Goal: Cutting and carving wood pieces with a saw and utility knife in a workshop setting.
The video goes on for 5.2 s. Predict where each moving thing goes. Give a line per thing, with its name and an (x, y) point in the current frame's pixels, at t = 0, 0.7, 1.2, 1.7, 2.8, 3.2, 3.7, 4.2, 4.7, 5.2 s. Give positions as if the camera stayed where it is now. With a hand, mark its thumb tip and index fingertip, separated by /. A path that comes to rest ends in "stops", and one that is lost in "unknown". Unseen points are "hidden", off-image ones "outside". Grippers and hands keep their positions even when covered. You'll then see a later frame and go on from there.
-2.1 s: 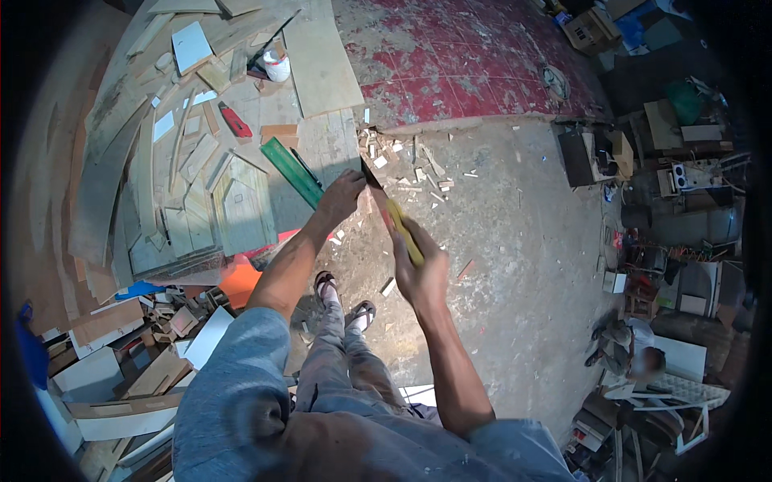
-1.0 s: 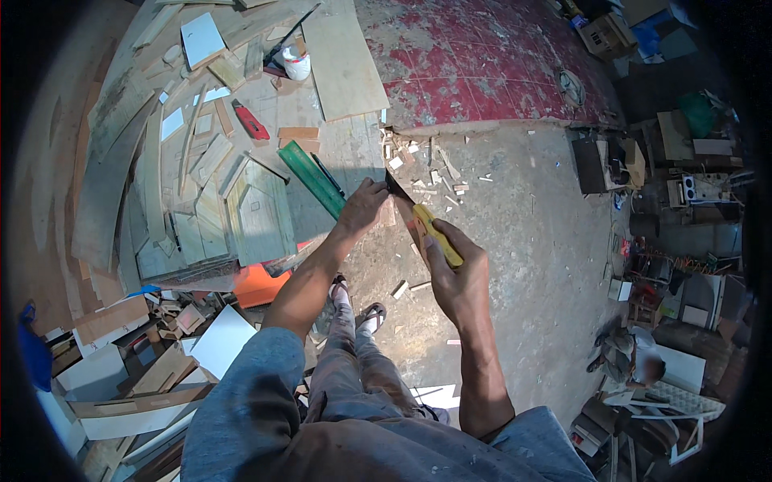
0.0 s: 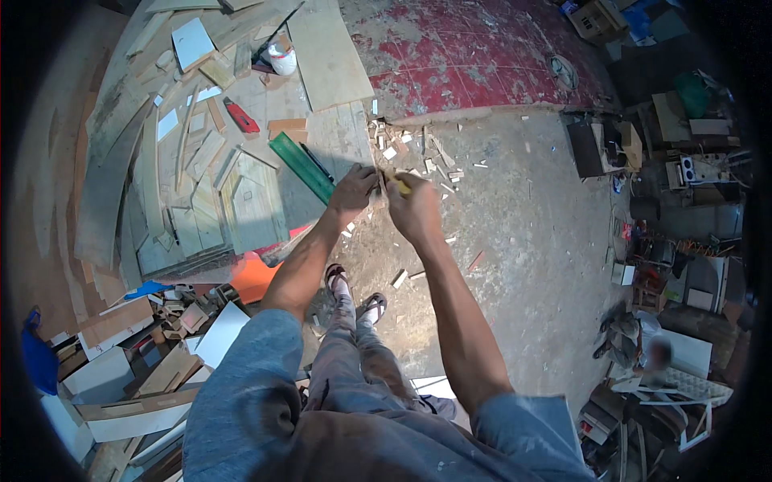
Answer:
hand saw with yellow handle: (388, 183) (427, 246) (407, 206) (431, 194) (317, 69) (321, 79) stops
small wood piece: (376, 186) (371, 181) (372, 179) (327, 149) (260, 156) (260, 189) (245, 233) (258, 232) (265, 238) (267, 238)
left hand: (373, 188)/(383, 180) (367, 184)/(367, 178) (375, 185)/(373, 181) (339, 155)/(335, 145) (266, 159)/(251, 144) (253, 189)/(250, 180) (249, 229)/(244, 222) (261, 241)/(252, 221) (271, 249)/(263, 232) (275, 249)/(265, 232)
right hand: (395, 195)/(401, 191) (442, 276)/(451, 263) (422, 217)/(429, 210) (453, 221)/(460, 212) (344, 134)/(318, 118) (351, 173)/(344, 158) (357, 184)/(352, 170) (365, 209)/(366, 189) (364, 215)/(367, 198) (362, 219)/(365, 201)

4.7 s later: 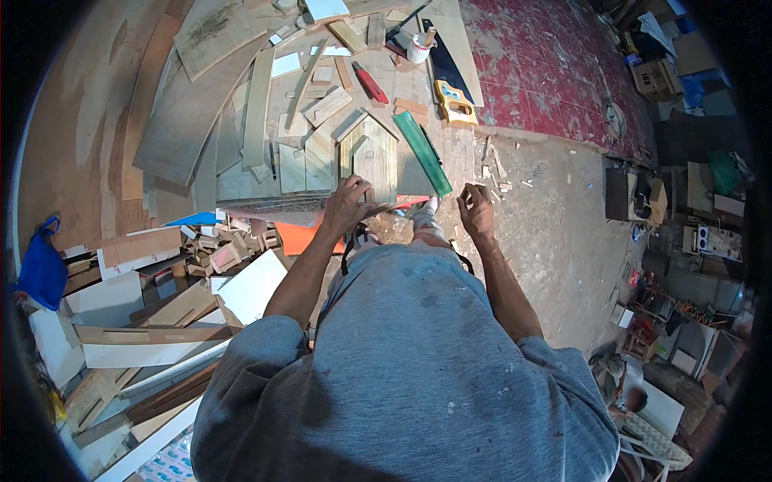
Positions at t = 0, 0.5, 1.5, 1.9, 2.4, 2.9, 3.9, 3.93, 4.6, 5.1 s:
left hand: (371, 206)/(369, 189) (374, 207)/(369, 190) (369, 207)/(367, 183) (361, 211)/(349, 196) (374, 205)/(366, 198) stops
right hand: (459, 199)/(466, 186) (457, 202)/(464, 188) (452, 202)/(457, 187) (451, 180)/(454, 167) (444, 157)/(441, 149) (453, 171)/(451, 143) (466, 275)/(478, 260) (466, 275)/(478, 260) (473, 262)/(482, 254) (460, 302)/(466, 294)

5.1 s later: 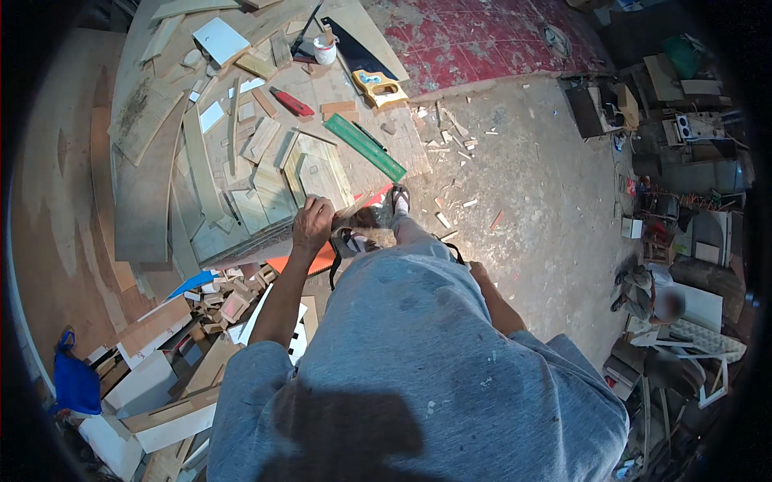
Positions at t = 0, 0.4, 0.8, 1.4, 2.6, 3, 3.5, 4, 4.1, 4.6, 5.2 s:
red utility knife: (292, 104) (292, 104) (292, 104) (292, 104) (292, 104) (292, 104) (283, 104) (389, 111) (418, 141) (418, 167) (412, 166)
small wood piece: hidden hidden (328, 205) (321, 199) (344, 182) (329, 215) (338, 253) (394, 186) (391, 168) (407, 167) (401, 169)
left hand: (331, 213)/(327, 208) (330, 214)/(327, 213) (329, 216)/(324, 206) (330, 206)/(321, 186) (348, 189)/(342, 175) (329, 211)/(324, 208) (343, 249)/(329, 246) (401, 184)/(392, 175) (402, 168)/(396, 158) (400, 162)/(399, 151) (395, 157)/(394, 154)
right hand: (458, 272)/(462, 262) (455, 223)/(460, 215) (461, 249)/(466, 240) (450, 215)/(454, 206) (354, 188)/(347, 175) (376, 149)/(375, 142) (294, 116)/(296, 101) (399, 117)/(394, 128) (427, 143)/(421, 153) (419, 174)/(415, 181) (414, 174)/(411, 178)

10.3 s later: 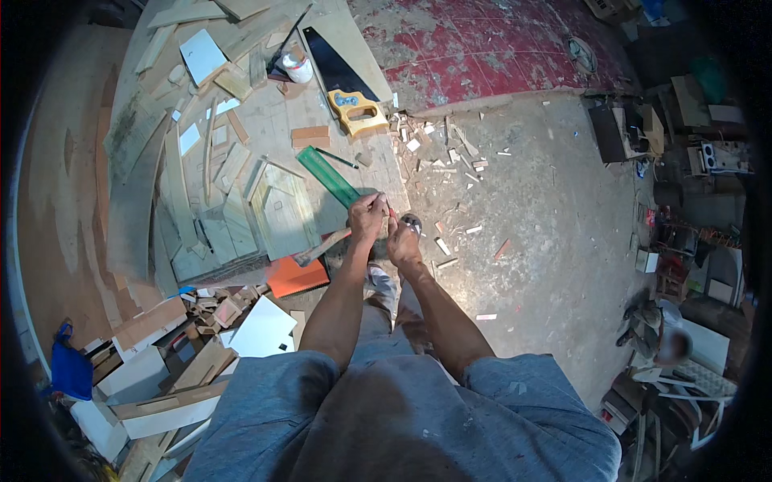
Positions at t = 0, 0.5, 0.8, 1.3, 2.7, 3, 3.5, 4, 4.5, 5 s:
red utility knife: (391, 213) (391, 211) (398, 208) (390, 208) (425, 206) (412, 203) (395, 186) (401, 208) (389, 220) (399, 220)
small wood piece: (384, 207) (383, 207) (391, 207) (384, 204) (375, 186) (355, 189) (371, 201) (385, 221) stops
green ruler: (330, 181) (330, 181) (330, 181) (339, 180) (351, 184) stops
left hand: (382, 196)/(381, 195) (380, 199)/(379, 193) (388, 201)/(387, 191) (383, 195)/(383, 182) (371, 189)/(373, 176) (357, 197)/(351, 173) (370, 211)/(368, 189) (381, 201)/(380, 198) stops
right hand: (391, 219)/(395, 227) (395, 214)/(396, 228) (399, 210)/(401, 227) (390, 213)/(396, 224) (428, 209)/(414, 228) (400, 204)/(394, 211) (381, 196)/(382, 204) (400, 209)/(399, 227) (393, 226)/(389, 229) (399, 225)/(394, 239)

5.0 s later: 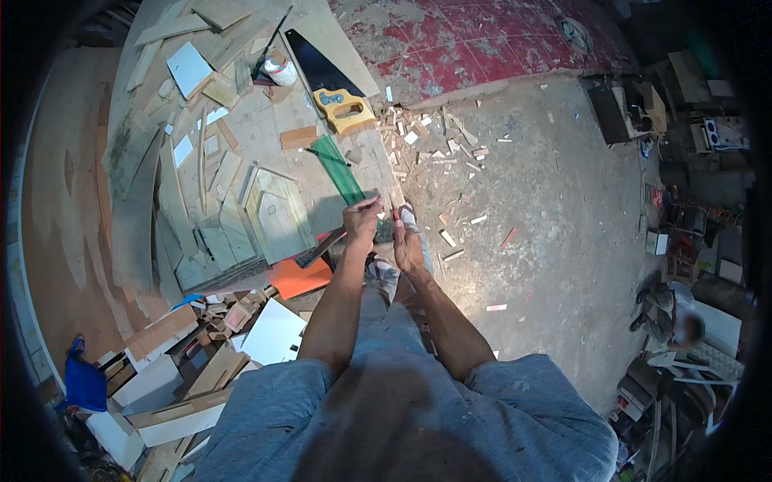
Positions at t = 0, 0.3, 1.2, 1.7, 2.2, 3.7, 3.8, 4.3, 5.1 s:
red utility knife: (396, 216) (392, 215) (339, 156) (341, 154) (327, 159) stops
small wood piece: (381, 213) (381, 211) (334, 193) (291, 237) (293, 239) (295, 245) (294, 245) (294, 244) hidden
left hand: (382, 199)/(380, 198) (382, 199)/(381, 197) (329, 197)/(328, 185) (288, 235)/(291, 236) (298, 246)/(288, 234) (301, 254)/(290, 237) stops
right hand: (397, 220)/(394, 235) (396, 219)/(397, 230) (337, 183)/(344, 188) (343, 149)/(353, 152) (346, 155)/(353, 139) (423, 243)/(432, 235) (430, 250)/(438, 245) (444, 262)/(453, 262) (440, 261)/(449, 260)

